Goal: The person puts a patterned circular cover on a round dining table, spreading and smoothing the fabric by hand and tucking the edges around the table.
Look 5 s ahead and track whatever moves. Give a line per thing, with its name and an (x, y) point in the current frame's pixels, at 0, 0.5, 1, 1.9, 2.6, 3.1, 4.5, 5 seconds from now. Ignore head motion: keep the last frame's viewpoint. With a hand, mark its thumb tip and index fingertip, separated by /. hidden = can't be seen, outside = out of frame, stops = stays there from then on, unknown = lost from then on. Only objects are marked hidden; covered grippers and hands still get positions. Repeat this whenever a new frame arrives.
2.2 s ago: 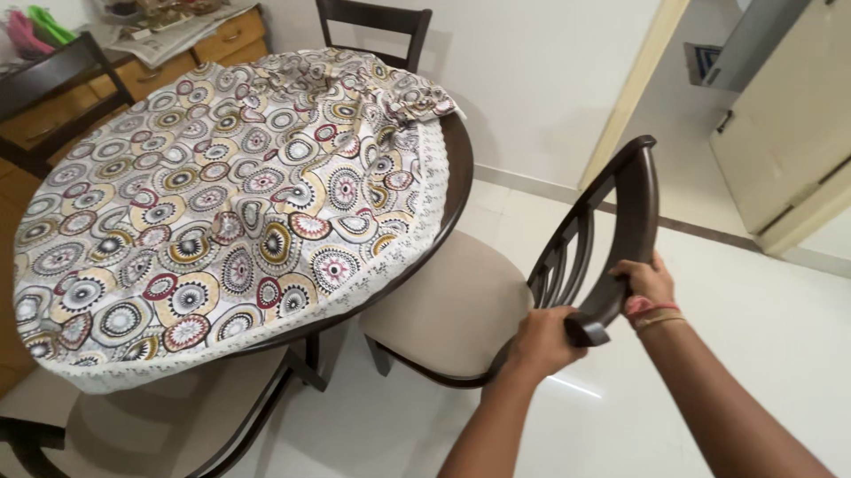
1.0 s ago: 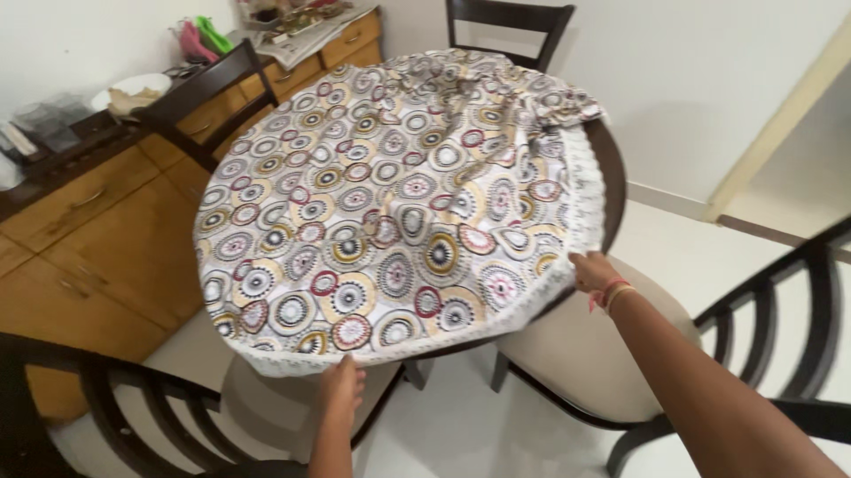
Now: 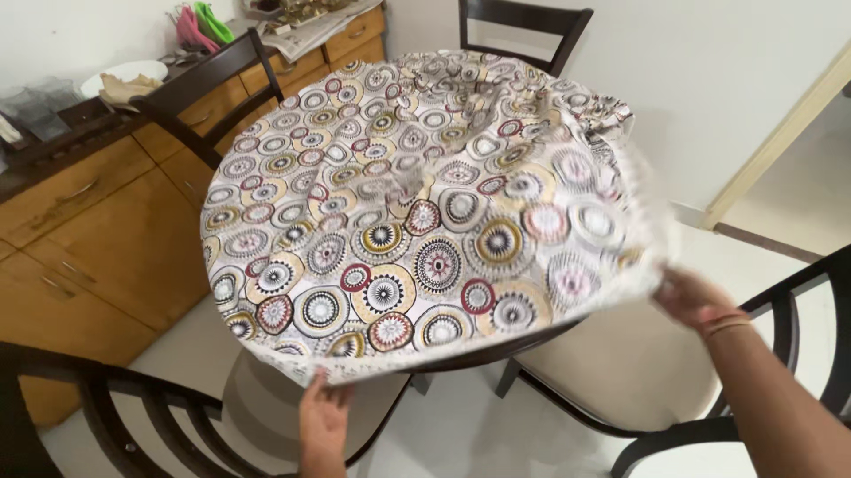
patterned round tablecloth: (425, 212) (422, 222) (420, 222) (407, 223) (411, 210) (398, 203) stops
left hand: (316, 374)/(320, 371) (316, 382)/(284, 395) (449, 259)/(422, 241) (486, 273)/(466, 261) (482, 281)/(457, 266) (512, 275)/(489, 265) (654, 163)/(634, 160) (646, 129)/(629, 130)
right hand: (659, 260)/(648, 260) (653, 318)/(653, 312) (663, 265)/(660, 259) (694, 253)/(700, 242) (638, 226)/(622, 221) (695, 209)/(670, 206) (832, 68)/(805, 76) (782, 36)/(762, 46)

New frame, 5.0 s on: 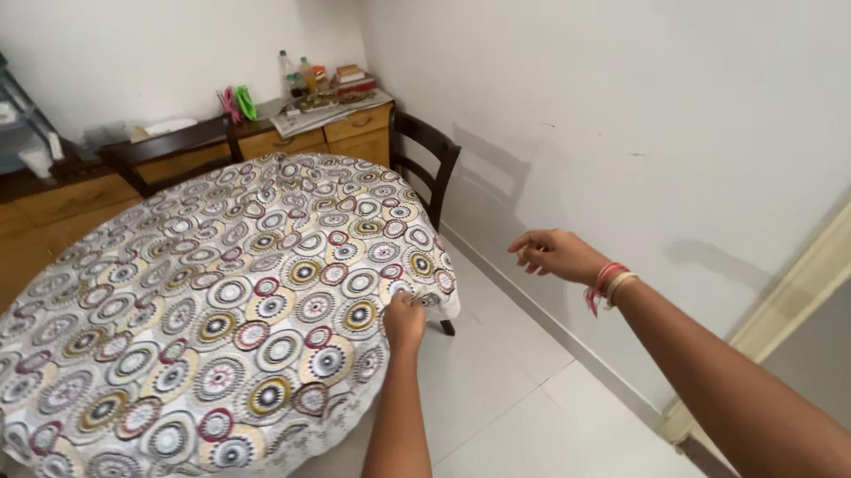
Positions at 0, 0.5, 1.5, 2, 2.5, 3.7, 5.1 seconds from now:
patterned round tablecloth: (233, 299) (233, 299) (233, 299) (233, 299) (233, 299) (205, 301) (223, 296)
dark wooden chair with beige seat: (420, 173) (420, 173) (420, 173) (428, 174) (449, 189) (424, 188) (424, 188)
left hand: (418, 302)/(410, 297) (431, 303)/(425, 300) (359, 256)/(350, 255) (369, 249)/(354, 247) (382, 232)/(367, 230) (295, 333)/(266, 332) (194, 320)/(155, 328)
right hand: (525, 249)/(514, 253) (549, 237)/(537, 241) (468, 139)/(463, 134) (433, 152)/(430, 162) (461, 161)/(457, 164) (355, 250)/(342, 244) (299, 213)/(292, 208)

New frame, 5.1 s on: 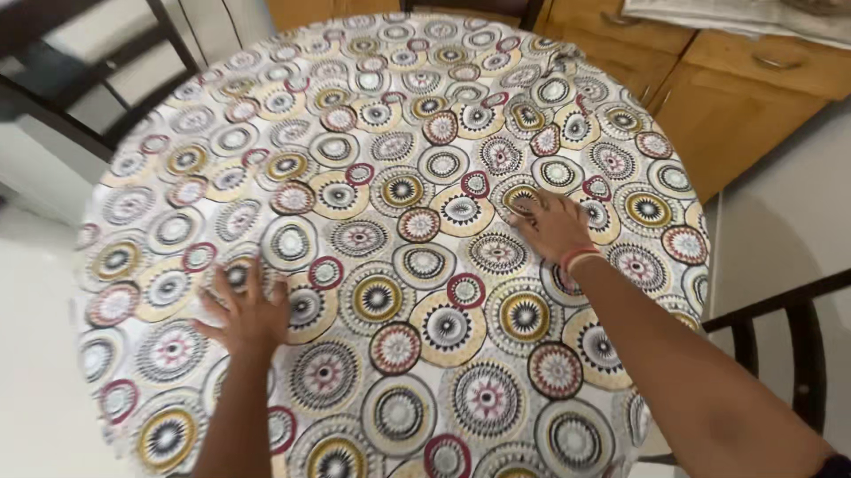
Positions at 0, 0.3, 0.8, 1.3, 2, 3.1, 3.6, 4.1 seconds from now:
patterned round tablecloth: (392, 226) (404, 228) (407, 230) (407, 218) (404, 238) (396, 222) (406, 213) (400, 197)
left hand: (284, 281)/(254, 257) (299, 288)/(267, 276) (299, 291)/(266, 276) (173, 362)/(141, 340) (291, 298)/(277, 273) (347, 253)/(328, 234) (359, 256)/(337, 235) (360, 253)/(335, 232)
right hand: (516, 225)/(520, 204) (513, 216)/(520, 187) (511, 212)/(518, 185) (511, 211)/(514, 181) (420, 277)/(432, 251) (463, 228)/(455, 202) (661, 184)/(666, 160) (639, 131)/(641, 129)

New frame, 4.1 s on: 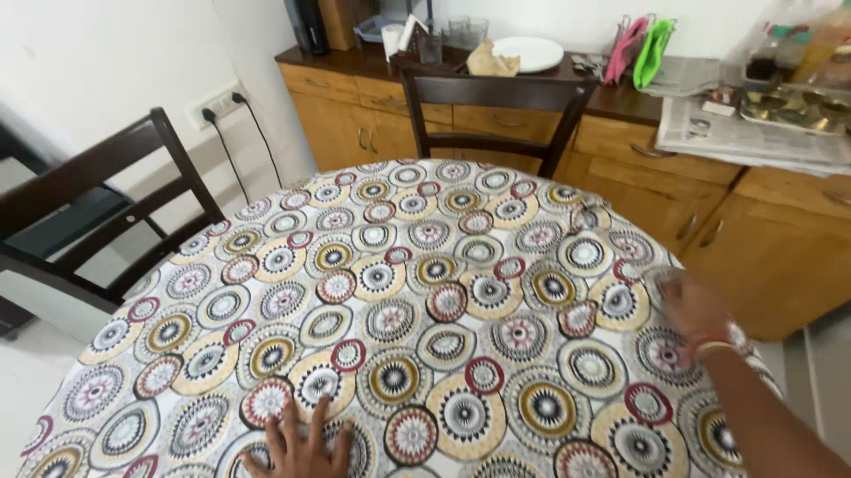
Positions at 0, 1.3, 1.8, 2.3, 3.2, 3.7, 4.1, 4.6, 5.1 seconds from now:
patterned round tablecloth: (399, 339) (436, 321) (405, 289) (401, 291) (404, 291) (403, 294) (407, 299) (420, 327) (415, 370)
left hand: (346, 420)/(321, 391) (404, 305)/(389, 287) (398, 318)/(378, 296) (392, 312)/(374, 295) (387, 305)/(367, 289) (385, 301)/(370, 289) (390, 303)/(372, 288) (401, 326)/(385, 299) (486, 419)/(474, 379)
right hand: (664, 280)/(666, 275) (667, 260)/(671, 266) (597, 232)/(592, 208) (603, 219)/(619, 231) (505, 222)/(511, 205) (526, 217)/(527, 206) (647, 254)/(645, 274) (714, 359)/(719, 386) (759, 415)/(773, 442)

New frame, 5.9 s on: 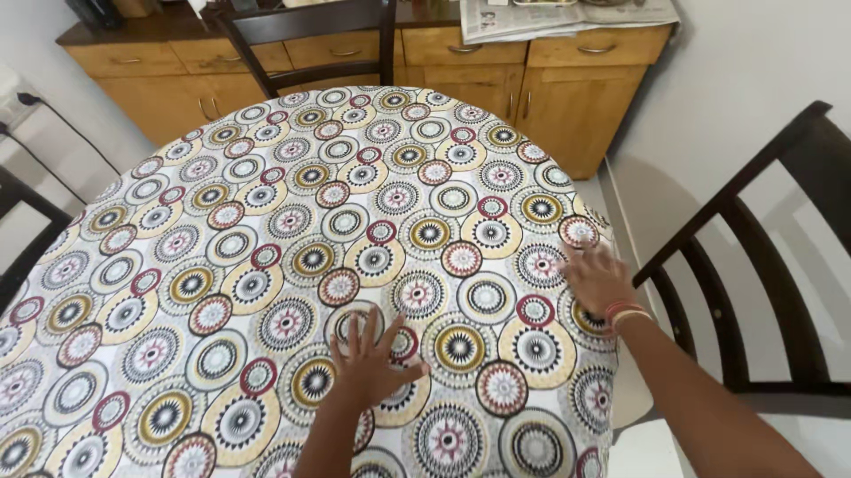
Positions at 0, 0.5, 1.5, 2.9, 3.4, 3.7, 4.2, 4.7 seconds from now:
patterned round tablecloth: (326, 279) (286, 303) (267, 315) (276, 338) stops
left hand: (424, 365)/(398, 312) (358, 415)/(336, 376) outside outside/(189, 474) outside outside outside outside
right hand: (555, 271)/(551, 245) (521, 355)/(500, 329) (387, 460)/(374, 414) (354, 472)/(345, 422) outside outside outside outside

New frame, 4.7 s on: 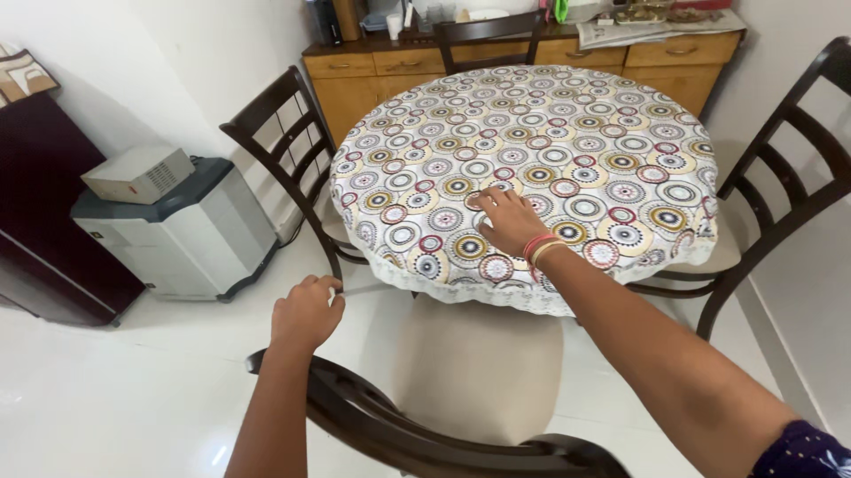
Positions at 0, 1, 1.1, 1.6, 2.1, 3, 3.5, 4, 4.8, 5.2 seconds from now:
left hand: (339, 300)/(338, 288) (272, 220)/(277, 208) (272, 209)/(276, 192) (247, 162)/(251, 145) (259, 111)/(261, 94) (298, 77)/(303, 68) (357, 73)/(364, 67) (398, 87)/(407, 85) (431, 113)/(439, 113) (457, 106)/(468, 105)
right hand: (481, 228)/(472, 203) (379, 197)/(377, 171) (370, 190)/(370, 165) (338, 155)/(342, 133) (343, 116)/(346, 95) (366, 74)/(375, 57) (408, 70)/(420, 55) (443, 131)/(451, 136) (451, 153)/(462, 152) (483, 119)/(496, 121)

